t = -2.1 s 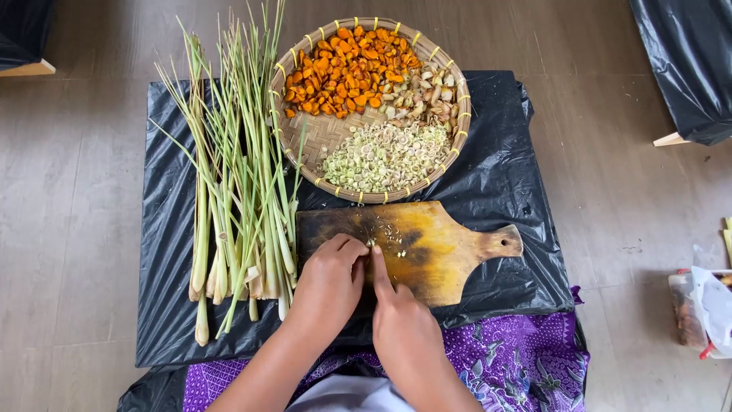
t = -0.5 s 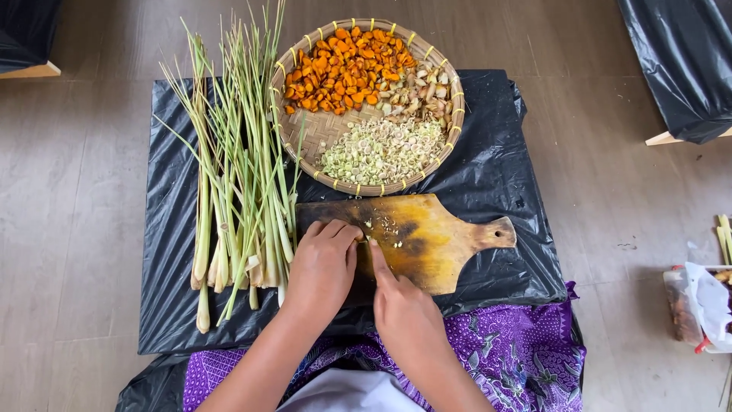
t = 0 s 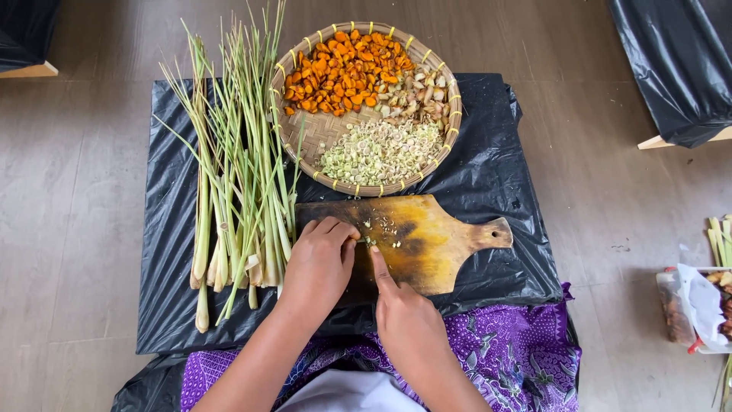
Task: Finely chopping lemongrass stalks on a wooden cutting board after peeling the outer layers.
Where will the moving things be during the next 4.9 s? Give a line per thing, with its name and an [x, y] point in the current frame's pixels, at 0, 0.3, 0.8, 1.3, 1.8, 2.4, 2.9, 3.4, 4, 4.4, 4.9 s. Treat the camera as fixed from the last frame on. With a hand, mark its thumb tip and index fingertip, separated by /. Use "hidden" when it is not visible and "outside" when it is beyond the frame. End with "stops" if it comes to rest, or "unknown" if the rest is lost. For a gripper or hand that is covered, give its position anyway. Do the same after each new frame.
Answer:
small dark-bladed knife: [372, 248] [380, 262] [375, 253] [368, 238] [369, 248] [371, 256] [385, 258] [374, 255] [368, 245] [371, 253] [372, 253]
right hand: [381, 299]/[375, 251] [393, 316]/[387, 266] [391, 303]/[382, 255] [380, 285]/[373, 241] [379, 298]/[373, 250] [381, 307]/[376, 259] [401, 310]/[391, 259] [389, 304]/[380, 255] [382, 289]/[373, 245] [387, 304]/[375, 257] [387, 302]/[376, 254]

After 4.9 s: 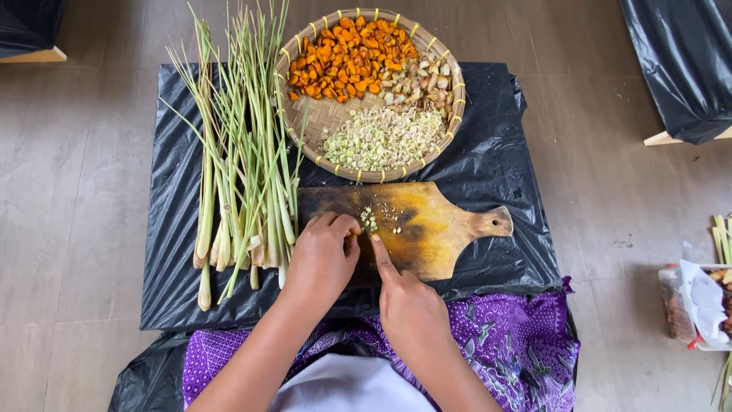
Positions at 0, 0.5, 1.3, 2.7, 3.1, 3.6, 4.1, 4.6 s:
short lemongrass stalk piece: [359, 231] [361, 224] [360, 224] [359, 222] [359, 221] stops
left hand: [346, 239]/[355, 233] [345, 230]/[357, 223] [348, 226]/[360, 221] [351, 227]/[358, 217] [350, 227]/[357, 219] [350, 228]/[356, 223] [352, 226]/[352, 227] [348, 227]/[353, 220]
right hand: [386, 287]/[376, 239] [396, 285]/[388, 236] [384, 271]/[376, 228] [388, 288]/[380, 240] [379, 278]/[374, 230] [389, 290]/[384, 242] [386, 294]/[380, 243] [381, 290]/[374, 240]

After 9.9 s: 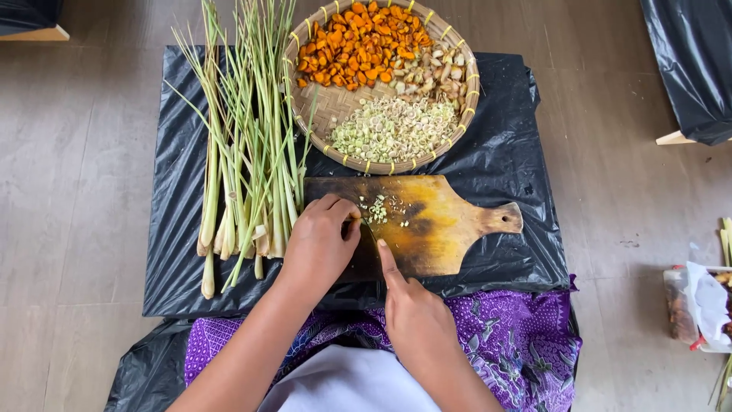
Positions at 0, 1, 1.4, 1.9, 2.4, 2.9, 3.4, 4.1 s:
small dark-bladed knife: [376, 243] [377, 232] [375, 237] [386, 236] [378, 233] [379, 235] [376, 238] [355, 232]
short lemongrass stalk piece: [359, 220] [354, 211] [341, 214] [354, 209] [345, 217] [350, 219] [352, 222] [338, 218]
left hand: [351, 221]/[356, 217] [348, 218]/[351, 210] [339, 219]/[345, 206] [355, 209]/[351, 206] [352, 213]/[349, 209] [350, 220]/[349, 219] [353, 220]/[351, 221] [268, 196]/[264, 195]
right hand: [390, 295]/[382, 245] [394, 281]/[383, 231] [394, 286]/[381, 235] [404, 283]/[395, 235] [396, 284]/[384, 232] [397, 282]/[385, 235] [393, 285]/[381, 237] [379, 283]/[363, 232]

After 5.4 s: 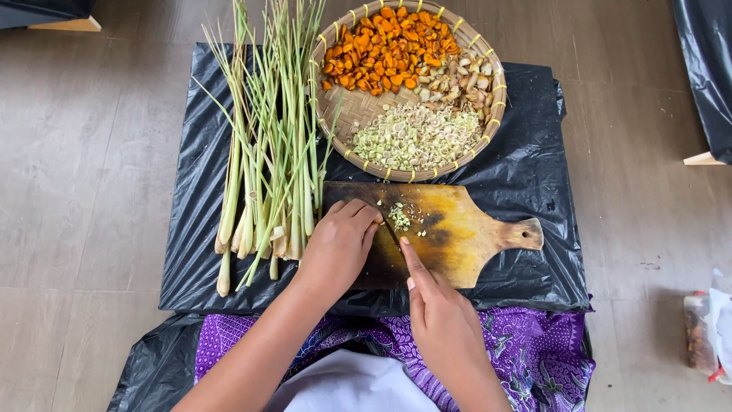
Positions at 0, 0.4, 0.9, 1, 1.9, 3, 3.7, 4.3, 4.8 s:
right hand: [414, 289]/[405, 239] [404, 281]/[396, 233] [401, 289]/[396, 238] [401, 293]/[396, 244] [397, 285]/[391, 234] [407, 296]/[403, 244] [397, 294]/[392, 244] stops

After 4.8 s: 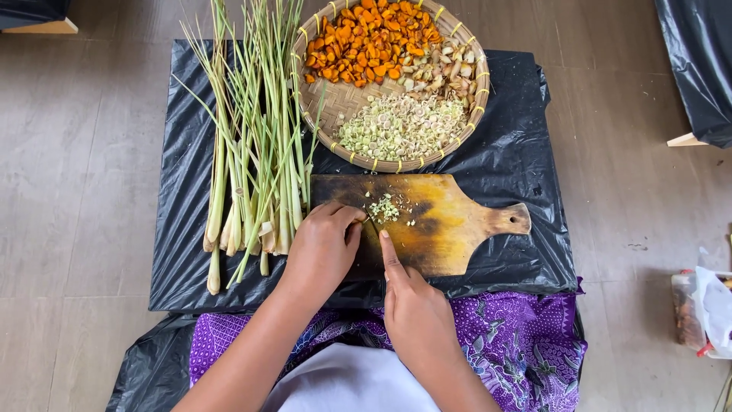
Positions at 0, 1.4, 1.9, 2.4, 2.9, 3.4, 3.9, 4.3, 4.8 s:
left hand: [355, 225]/[362, 217] [351, 225]/[354, 232] [352, 226]/[354, 231] [354, 226]/[354, 232] [350, 225]/[351, 233] [353, 222]/[354, 232] stops
right hand: [391, 286]/[384, 235] [386, 284]/[380, 236] [385, 281]/[379, 232] [390, 293]/[384, 242] [384, 283]/[377, 234] [388, 298]/[383, 245] [391, 294]/[384, 243] [380, 276]/[374, 226] [380, 283]/[374, 233]

